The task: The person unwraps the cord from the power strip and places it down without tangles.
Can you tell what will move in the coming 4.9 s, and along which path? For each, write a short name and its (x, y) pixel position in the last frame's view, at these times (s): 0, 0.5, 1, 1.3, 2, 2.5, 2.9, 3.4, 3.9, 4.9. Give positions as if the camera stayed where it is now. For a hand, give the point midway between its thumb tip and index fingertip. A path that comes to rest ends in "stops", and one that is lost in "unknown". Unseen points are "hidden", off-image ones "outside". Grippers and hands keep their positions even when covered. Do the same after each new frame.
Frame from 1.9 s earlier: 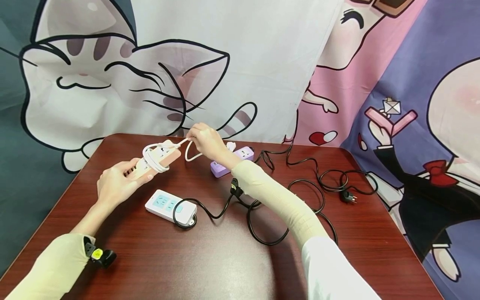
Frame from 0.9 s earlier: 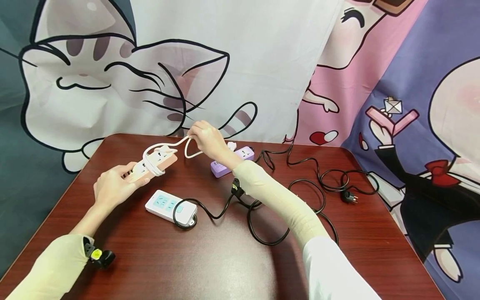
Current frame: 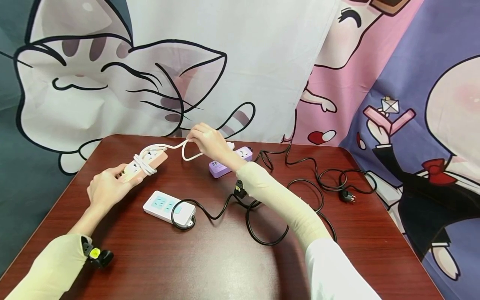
pink and white power strip: (143, 167) (139, 165) (129, 158) (126, 155) (134, 156) (142, 156) (147, 156) (151, 157) (152, 159) (150, 164)
left hand: (130, 170) (126, 168) (120, 165) (117, 164) (126, 163) (133, 162) (138, 162) (141, 163) (142, 165) (141, 168)
right hand: (186, 138) (188, 138) (192, 138) (198, 138) (199, 145) (189, 145) (176, 147) (178, 153) (183, 148) (192, 141)

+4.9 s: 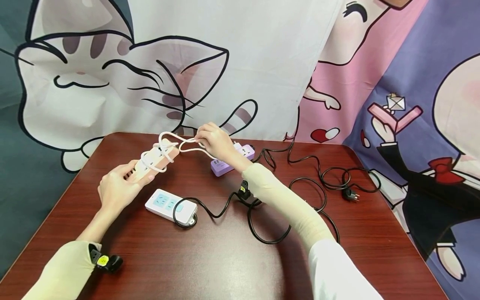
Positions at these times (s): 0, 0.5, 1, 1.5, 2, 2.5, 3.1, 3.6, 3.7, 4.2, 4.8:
pink and white power strip: (151, 163) (148, 164) (145, 164) (148, 163) (152, 163) (156, 164) (157, 168) (150, 168) (148, 168) (141, 163) (141, 161)
left hand: (143, 167) (140, 168) (137, 168) (140, 168) (143, 168) (146, 169) (146, 173) (140, 172) (139, 171) (133, 169) (131, 166)
right hand: (194, 139) (202, 141) (207, 148) (194, 151) (176, 163) (187, 162) (191, 146) (193, 144) (193, 144) (199, 146) (208, 139)

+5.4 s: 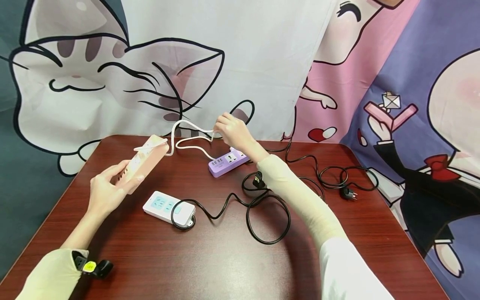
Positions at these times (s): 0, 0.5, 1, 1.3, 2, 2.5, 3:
pink and white power strip: (142, 163) (149, 172) (138, 174) (129, 172) (108, 167) (104, 165) (103, 164)
white power cord: (193, 127) (192, 119) (194, 119) (193, 120) (190, 138) (187, 147) (179, 157)
left hand: (133, 169) (138, 176) (126, 179) (117, 178) (99, 179) (93, 179) (93, 177)
right hand: (213, 128) (215, 120) (221, 119) (223, 123) (221, 138) (207, 151) (198, 166)

